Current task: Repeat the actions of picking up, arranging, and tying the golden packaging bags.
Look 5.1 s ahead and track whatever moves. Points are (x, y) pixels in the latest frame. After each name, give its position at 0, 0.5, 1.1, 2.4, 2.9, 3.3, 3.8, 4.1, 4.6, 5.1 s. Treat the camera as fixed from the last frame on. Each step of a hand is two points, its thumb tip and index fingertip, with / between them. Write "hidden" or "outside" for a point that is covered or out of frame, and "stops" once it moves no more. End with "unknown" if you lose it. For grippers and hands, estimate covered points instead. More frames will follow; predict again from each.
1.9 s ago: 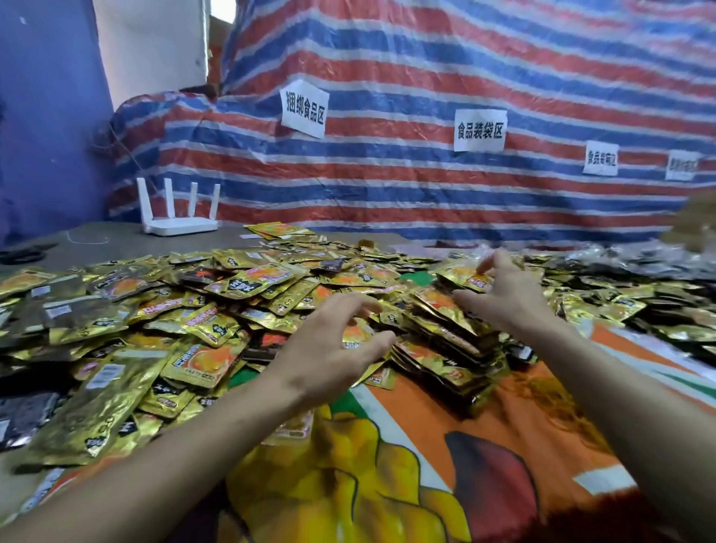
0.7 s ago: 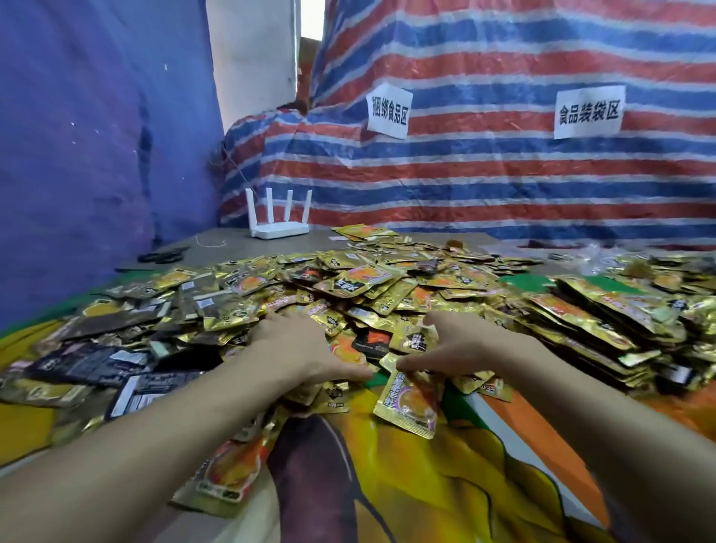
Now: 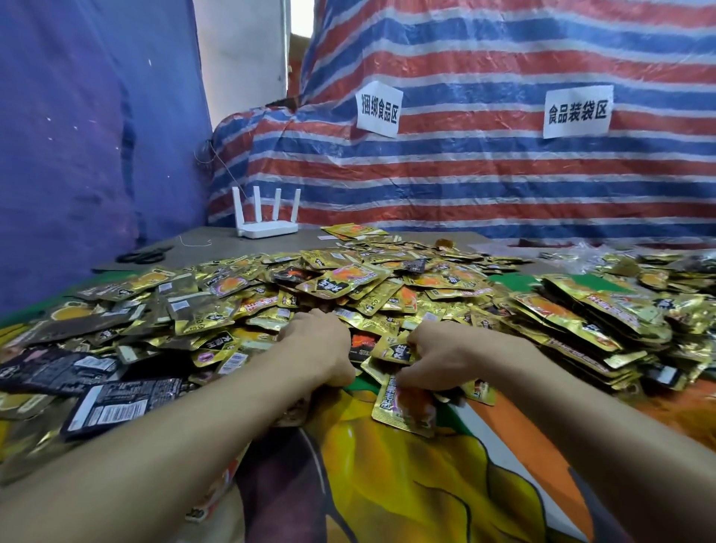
bundle of golden packets: (403, 401) (394, 370) (391, 335) (323, 327) (331, 321) (322, 314) (334, 305) (339, 311) (353, 313) (315, 322)
left hand: (337, 368)/(320, 334) (322, 354)/(317, 330) (319, 352)/(312, 327) (302, 303)/(288, 273) (318, 312)/(301, 291) (337, 359)/(335, 325) (361, 339)/(337, 309) (359, 381)/(358, 322) (347, 320)/(319, 251) (361, 343)/(335, 274)
right hand: (389, 375)/(417, 370) (396, 389)/(416, 388) (412, 312)/(421, 315) (349, 307)/(346, 301) (345, 348)/(361, 298) (378, 289)/(385, 257) (323, 298)/(323, 287) (301, 327)/(312, 306) (321, 322)/(322, 313) (291, 383)/(316, 328)

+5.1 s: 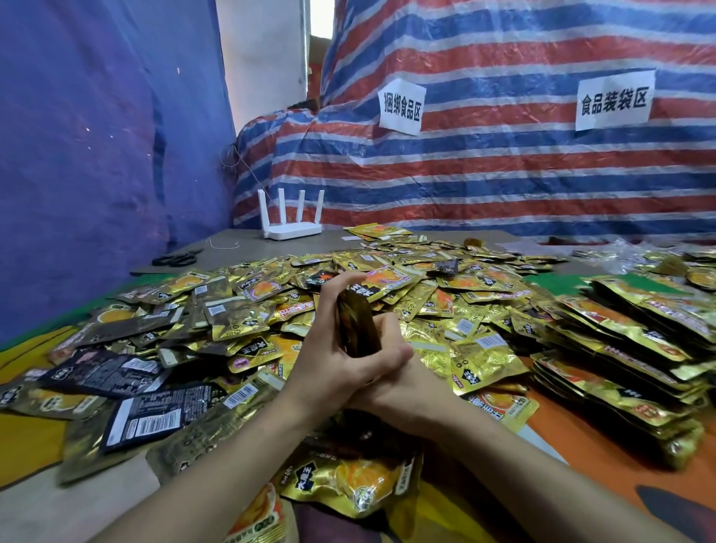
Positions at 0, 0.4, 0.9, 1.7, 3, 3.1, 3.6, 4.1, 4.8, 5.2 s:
bundle of golden packets: (357, 327) (353, 320) (336, 307) (583, 377) (505, 387) (469, 379) (367, 355) (365, 364) (343, 323) (341, 311)
yellow rubber band: hidden hidden hidden outside (568, 325) (493, 327) (404, 322) (416, 323) (380, 342) (373, 340)
left hand: (406, 349)/(376, 278) (401, 331)/(355, 271) (363, 321)/(352, 255) (620, 408)/(630, 318) (565, 379)/(538, 303) (511, 360)/(498, 302) (402, 330)/(411, 298) (401, 347)/(417, 321) (363, 289)/(336, 260) (352, 270)/(314, 252)
right hand: (332, 389)/(356, 333) (334, 392)/(332, 327) (399, 396)/(427, 389) outside (562, 314)/(560, 329) (487, 325)/(489, 339) (402, 320)/(407, 335) (442, 311)/(420, 294) (366, 377)/(366, 333) (355, 364)/(355, 327)

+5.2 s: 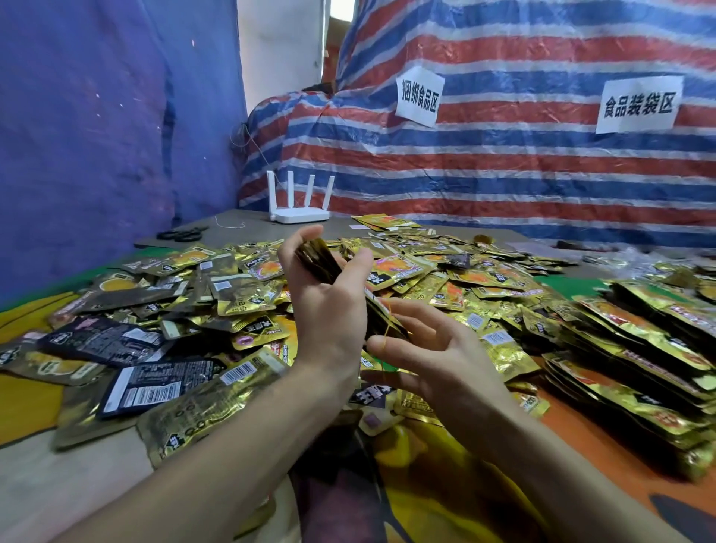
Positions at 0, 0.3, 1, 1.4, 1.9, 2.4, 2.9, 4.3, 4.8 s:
bundle of golden packets: (356, 293) (363, 303) (373, 318) (379, 323) (424, 317) (646, 286) outside hidden hidden
left hand: (371, 250)/(331, 229) (354, 250)/(332, 248) (383, 273)/(362, 267) (389, 274)/(370, 261) (480, 335)/(460, 264) (590, 342)/(561, 272) (712, 394)/outside unknown
right hand: (368, 349)/(368, 312) (369, 345)/(372, 307) (396, 350)/(375, 309) (378, 369)/(402, 341) (405, 390)/(406, 314) (622, 341)/(651, 270) (704, 308)/outside (414, 379)/(461, 320) (418, 395)/(471, 366)

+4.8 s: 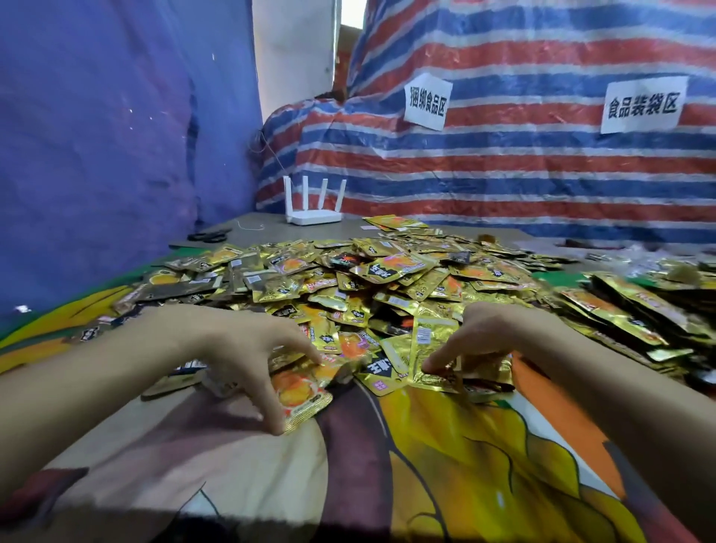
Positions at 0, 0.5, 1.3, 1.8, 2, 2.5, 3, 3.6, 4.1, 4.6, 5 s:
bundle of golden packets: (434, 353) (432, 352) (440, 303) (408, 305) (396, 290) (371, 286) (372, 307) (376, 311) (378, 311) (364, 304) (357, 298)
golden packet with barcode: hidden (476, 378) (450, 364) (436, 359) (425, 358) (405, 401) stops
left hand: (299, 425)/(322, 370) (289, 409)/(354, 334) (367, 374)/(364, 341) (364, 323)/(373, 312) (354, 291)/(366, 301) (337, 291)/(347, 282) (367, 288)/(368, 262) (402, 329)/(378, 274) (376, 319)/(372, 288) (363, 296)/(350, 283) (393, 284)/(360, 276)
right hand: (417, 366)/(464, 345) (416, 365)/(460, 339) (434, 320)/(432, 305) (431, 313)/(429, 299) (427, 295)/(433, 279) (398, 284)/(409, 276) (372, 312)/(364, 288) (367, 322)/(358, 302) (374, 326)/(363, 308) (359, 320)/(354, 317) (365, 321)/(349, 314)

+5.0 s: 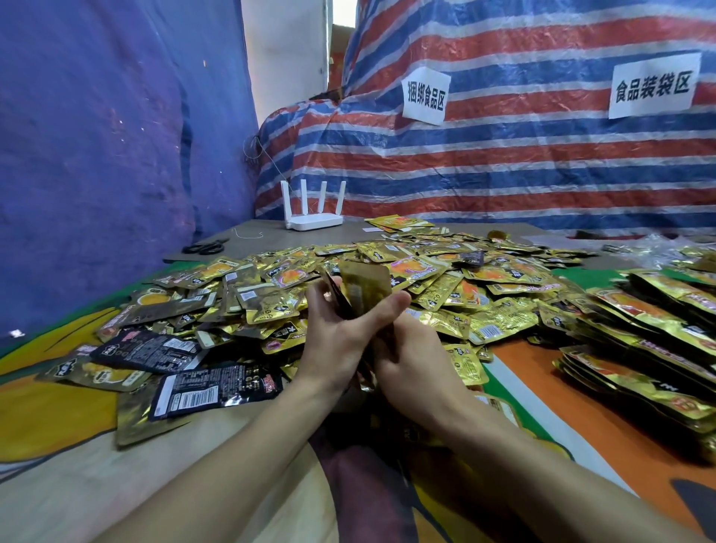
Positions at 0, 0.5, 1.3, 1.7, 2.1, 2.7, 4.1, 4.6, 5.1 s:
bundle of golden packets: (364, 313) (336, 339) (370, 321) (373, 322) (385, 314) (512, 311) (516, 320) (506, 322) (429, 334)
yellow rubber band: hidden hidden hidden hidden hidden hidden outside outside (486, 293)
left hand: (405, 298)/(365, 288) (314, 304)/(311, 301) (416, 307)/(371, 285) (398, 329)/(380, 291) (413, 330)/(404, 247) (528, 348)/(565, 252) (542, 360)/(578, 259) (533, 356)/(569, 254) (467, 331)/(473, 255)
right hand: (373, 339)/(356, 334) (370, 381)/(353, 375) (391, 299)/(350, 310) (382, 311)/(361, 292) (398, 315)/(379, 285) (636, 354)/(644, 367) outside outside (497, 299)/(494, 284)

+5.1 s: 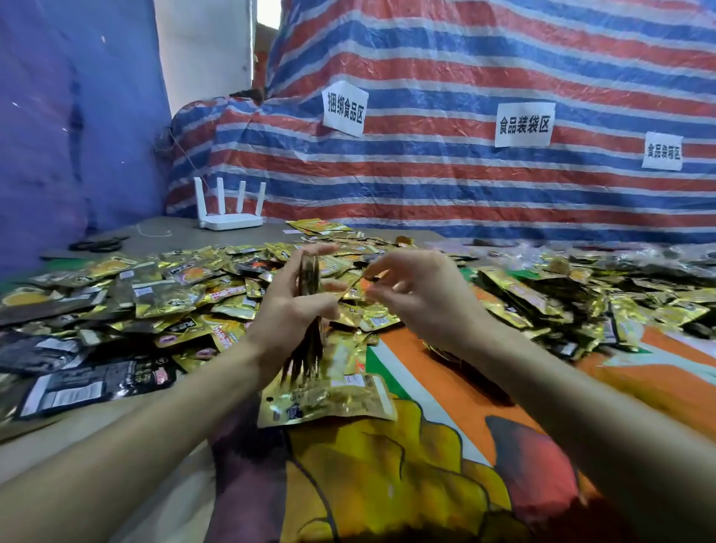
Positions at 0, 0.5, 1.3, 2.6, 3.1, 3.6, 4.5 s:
bundle of golden packets: (307, 317) (262, 327) (258, 338) (265, 344) (265, 345) (258, 340) (249, 317)
yellow rubber band: (357, 282) (298, 300) (298, 309) (305, 314) (301, 316) (295, 325) (270, 321)
left hand: (336, 312)/(344, 251) (289, 310)/(304, 277) (281, 316)/(304, 277) (290, 317)/(305, 285) (291, 317)/(305, 287) (277, 319)/(308, 287) (267, 291)/(263, 255)
right hand: (363, 287)/(364, 275) (307, 296)/(307, 290) (306, 299)/(302, 293) (309, 304)/(316, 298) (308, 309)/(304, 304) (315, 325)/(311, 330) (257, 338)/(258, 298)

